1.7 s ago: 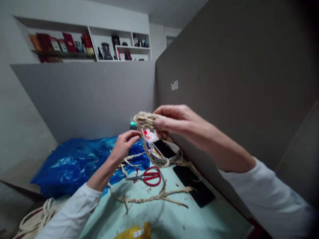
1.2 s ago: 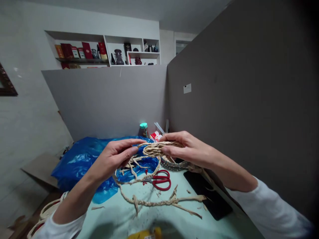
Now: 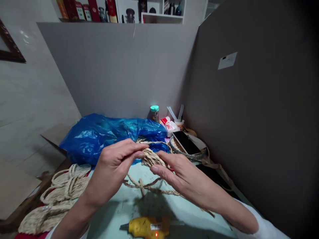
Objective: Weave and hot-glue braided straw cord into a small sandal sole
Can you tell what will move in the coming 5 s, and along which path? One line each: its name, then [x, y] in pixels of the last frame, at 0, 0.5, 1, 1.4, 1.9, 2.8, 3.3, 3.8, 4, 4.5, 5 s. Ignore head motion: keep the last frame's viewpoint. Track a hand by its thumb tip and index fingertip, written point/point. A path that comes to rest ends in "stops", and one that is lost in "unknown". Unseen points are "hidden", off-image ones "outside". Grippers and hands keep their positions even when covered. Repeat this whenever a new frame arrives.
woven straw sandal sole: [152, 159] [159, 163] [162, 164] [163, 160] [162, 151] [169, 159] [170, 163] stops
braided straw cord: [150, 189] [153, 185] [158, 186] [161, 188] [154, 189] [156, 189] [154, 190] [162, 191] [161, 191] [161, 188] [163, 189]
left hand: [146, 151]/[154, 149] [151, 152]/[158, 150] [151, 153]/[159, 152] [153, 158]/[159, 147] [153, 151]/[158, 142] [159, 152]/[156, 141] [161, 160]/[156, 149] [164, 164]/[160, 149] [164, 165]/[158, 150] [165, 162]/[158, 150] [167, 162]/[163, 145]
right hand: [150, 165]/[161, 176] [157, 156]/[156, 176] [161, 154]/[155, 165] [163, 153]/[158, 167] [163, 149]/[158, 154] [166, 150]/[158, 155] [169, 152]/[160, 157] [169, 153]/[164, 155] [168, 153]/[162, 153] [169, 151]/[166, 155] [170, 151]/[166, 154]

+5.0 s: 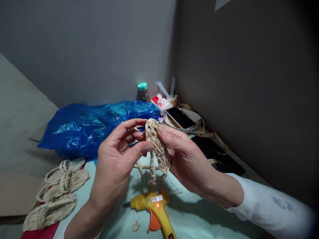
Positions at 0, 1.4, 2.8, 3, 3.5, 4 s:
woven straw sandal sole: [158, 143] [134, 132] [147, 141] [144, 145] [142, 141] [130, 144]
yellow hot glue gun: [153, 202] [153, 202] [153, 202] [153, 202] [153, 202] [142, 212]
braided straw cord: [152, 173] [146, 166] [158, 128] [160, 134] [176, 146] [166, 150]
left hand: [154, 141]/[147, 123] [143, 133]/[142, 128] [147, 141]/[149, 139] [148, 143]/[147, 141] [146, 139]/[144, 139] [132, 143]/[132, 142]
right hand: [155, 129]/[151, 133] [141, 147]/[143, 136] [162, 129]/[157, 134] [161, 134]/[158, 134] [167, 216]/[179, 222] outside/[159, 227]

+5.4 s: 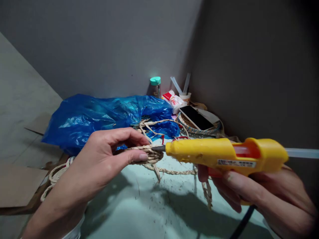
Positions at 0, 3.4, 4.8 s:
woven straw sandal sole: [148, 156] [150, 151] [153, 151]
yellow hot glue gun: [227, 157] [248, 160] [251, 159]
braided straw cord: [182, 173] [190, 173] [189, 174]
left hand: [147, 152]/[149, 151] [154, 148]/[151, 143] [160, 145]/[155, 139]
right hand: [218, 167]/[203, 175] [235, 173]/[228, 188] [232, 171]/[223, 193]

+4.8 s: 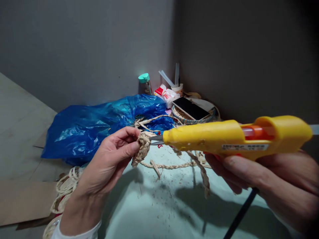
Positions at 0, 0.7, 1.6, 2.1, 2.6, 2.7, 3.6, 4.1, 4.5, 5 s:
woven straw sandal sole: [142, 148] [143, 148] [145, 148] [145, 146] [147, 147] [147, 147] [148, 145] [150, 149] [149, 149] [146, 147]
yellow hot glue gun: [237, 139] [237, 138] [236, 138] [237, 138] [236, 138] [237, 138] [231, 143] [228, 137] [227, 136] [224, 145]
left hand: [147, 141]/[143, 136] [149, 143]/[142, 135] [149, 141]/[146, 131] [147, 139]/[148, 128] [147, 140]/[148, 132] [147, 140]/[147, 132] [149, 136]/[150, 127] [154, 140]/[155, 129] [154, 140]/[154, 129] [150, 137]/[150, 128]
right hand: [219, 155]/[216, 180] [217, 155]/[225, 191] [215, 154]/[226, 190] [215, 155]/[224, 186] [218, 156]/[207, 169] [218, 158]/[208, 170] [214, 160]/[216, 175] [220, 154]/[224, 177] [221, 154]/[226, 176] [213, 163]/[216, 178]

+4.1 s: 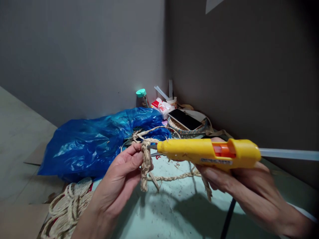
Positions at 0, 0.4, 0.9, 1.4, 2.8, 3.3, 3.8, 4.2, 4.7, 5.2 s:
woven straw sandal sole: [146, 164] [145, 164] [143, 162] [144, 164] [109, 145] [100, 175] [121, 192] [137, 179] [155, 167] [159, 164]
yellow hot glue gun: [210, 153] [209, 152] [207, 160] [212, 159] hidden [162, 230] stops
braided straw cord: [177, 177] [177, 178] [175, 178] [175, 178] [155, 148] [164, 182] [165, 172] [174, 169] [176, 162] [171, 160]
left hand: [150, 155]/[150, 144] [150, 155]/[150, 144] [146, 152]/[146, 143] [147, 153]/[148, 145] [111, 141]/[107, 139] [113, 168]/[112, 167] [130, 183]/[135, 188] [146, 177]/[145, 168] [151, 164]/[157, 156] [155, 161]/[153, 152]
right hand: [202, 169]/[210, 189] [203, 169]/[211, 188] [199, 177]/[203, 190] [202, 180]/[201, 183] unknown

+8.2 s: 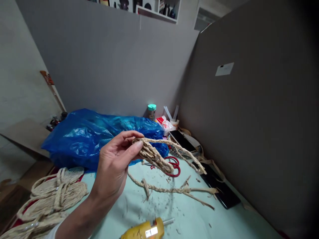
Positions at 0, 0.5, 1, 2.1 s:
woven straw sandal sole: [154, 156] [149, 153] [129, 139] [129, 133]
braided straw cord: [179, 147] [176, 144] hidden [167, 118]
left hand: [145, 140]/[142, 136] [138, 140]/[134, 134] [115, 129]/[110, 122] [119, 126]/[114, 123]

